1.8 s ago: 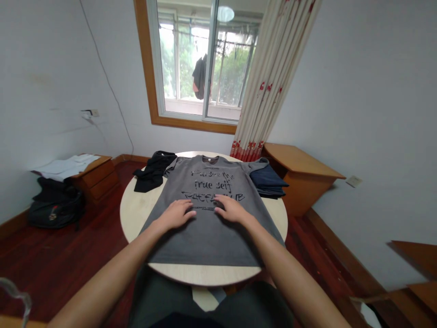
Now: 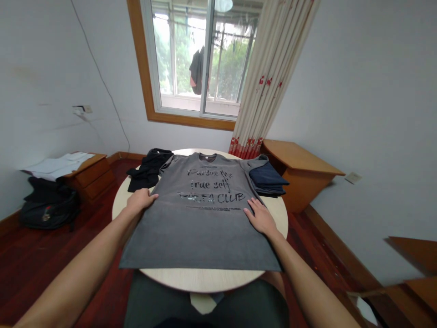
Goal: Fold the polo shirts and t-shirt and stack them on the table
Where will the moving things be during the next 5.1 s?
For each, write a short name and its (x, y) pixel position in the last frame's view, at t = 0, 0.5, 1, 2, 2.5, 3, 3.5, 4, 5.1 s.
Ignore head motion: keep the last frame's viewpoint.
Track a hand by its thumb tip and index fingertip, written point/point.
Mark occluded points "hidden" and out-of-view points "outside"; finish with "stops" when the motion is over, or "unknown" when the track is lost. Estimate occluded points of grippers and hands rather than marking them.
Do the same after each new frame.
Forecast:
gray printed t-shirt: (207, 200) (208, 200) (207, 212) (208, 214) (208, 214) (208, 214) (208, 214) (208, 214) (206, 210)
left hand: (157, 196)/(150, 200) (148, 229)/(140, 231) (126, 251)/(126, 232) (202, 179)/(199, 173) (196, 165)/(188, 159) (191, 163)/(184, 159) (200, 167)/(198, 163) (203, 183)/(202, 177) (160, 144)/(153, 149)
right hand: (245, 210)/(248, 202) (270, 225)/(269, 216) (281, 246)/(280, 236) (211, 179)/(216, 175) (220, 167)/(227, 163) (224, 165)/(229, 163) (212, 168)/(215, 164) (207, 179)/(209, 174) (222, 184)/(223, 180)

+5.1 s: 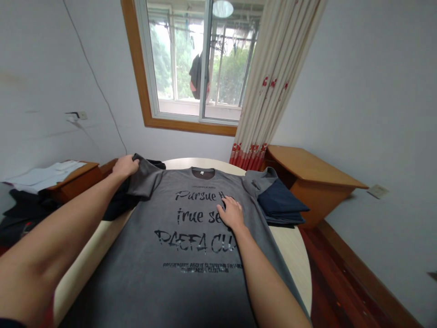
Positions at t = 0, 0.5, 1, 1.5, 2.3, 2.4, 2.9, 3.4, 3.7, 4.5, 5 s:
left hand: (142, 156)/(135, 161) (166, 170)/(165, 175) (170, 179)/(167, 174) (174, 179)/(168, 173) (180, 190)/(174, 183) (180, 190)/(174, 183) (180, 190)/(174, 183) (196, 200)/(196, 193) stops
right hand: (219, 205)/(221, 199) (219, 206)/(221, 199) (219, 205)/(220, 199) (219, 206)/(221, 199) (219, 206)/(221, 199) (219, 206)/(221, 199) (219, 206)/(221, 199) (221, 202)/(223, 194) (248, 184)/(252, 180) (222, 197)/(219, 186) (234, 183)/(234, 183)

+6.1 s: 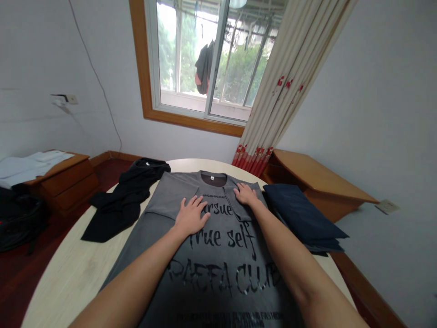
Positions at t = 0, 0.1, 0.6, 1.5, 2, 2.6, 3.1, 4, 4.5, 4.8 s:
gray printed t-shirt: (216, 270) (215, 270) (216, 272) (216, 272) (216, 272) (216, 272) (216, 272) (212, 278) (209, 299) (208, 291)
right hand: (236, 188)/(239, 183) (235, 184)/(240, 181) (235, 183)/(239, 180) (245, 207)/(250, 201) (238, 214)/(245, 204) (249, 230)/(253, 217) (279, 270)/(285, 253) (282, 266)/(296, 261) (279, 287)/(296, 284) (278, 242)/(277, 233)

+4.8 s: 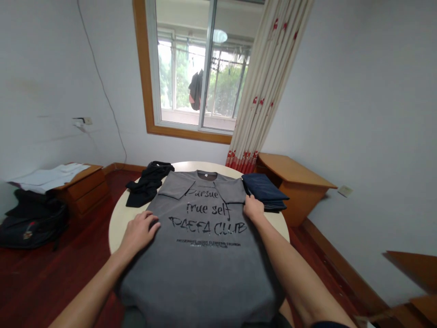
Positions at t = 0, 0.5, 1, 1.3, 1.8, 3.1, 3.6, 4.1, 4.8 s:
gray printed t-shirt: (203, 229) (204, 229) (208, 233) (210, 239) (209, 238) (206, 231) (202, 228) (202, 230) (212, 232)
left hand: (158, 223)/(157, 221) (161, 224)/(162, 221) (192, 203)/(190, 206) (195, 203)/(194, 204) (195, 203)/(194, 204) (191, 206)/(191, 207) (137, 238)/(130, 229) (131, 261)/(126, 262) (197, 289)/(198, 259)
right hand: (247, 204)/(247, 201) (247, 200)/(246, 202) (237, 187)/(238, 186) (235, 184)/(238, 184) (233, 182)/(238, 179) (221, 208)/(228, 201) (227, 214)/(231, 207) stops

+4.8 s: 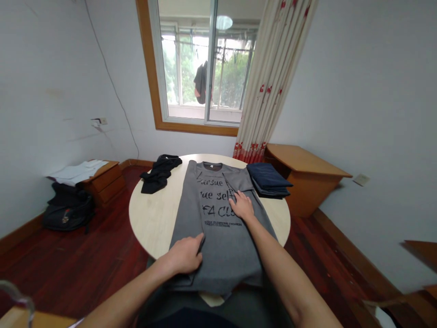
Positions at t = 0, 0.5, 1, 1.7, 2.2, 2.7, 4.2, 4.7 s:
gray printed t-shirt: (216, 213) (215, 213) (215, 212) (214, 216) (216, 217) (217, 219) (214, 196) (216, 191)
left hand: (201, 255)/(203, 234) (206, 280)/(208, 254) (176, 282)/(180, 277) unknown
right hand: (231, 200)/(235, 194) (227, 200)/(228, 195) (201, 196)/(201, 194) (197, 177)/(197, 174) (195, 165)/(195, 166) (200, 169)/(202, 163) (209, 167)/(212, 165) (206, 194)/(207, 189)

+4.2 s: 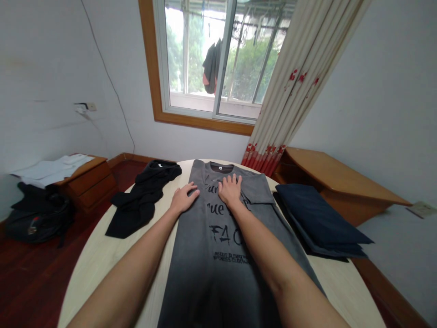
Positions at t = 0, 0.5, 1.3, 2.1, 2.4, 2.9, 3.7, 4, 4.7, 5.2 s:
gray printed t-shirt: (226, 234) (232, 236) (238, 277) (243, 295) (241, 288) (241, 281) (238, 288) (238, 290) (238, 288) (238, 286)
left hand: (199, 191)/(198, 188) (194, 231)/(195, 223) outside outside outside outside outside outside outside outside
right hand: (219, 183)/(223, 179) (216, 243)/(216, 229) outside/(195, 324) outside outside outside outside outside outside outside

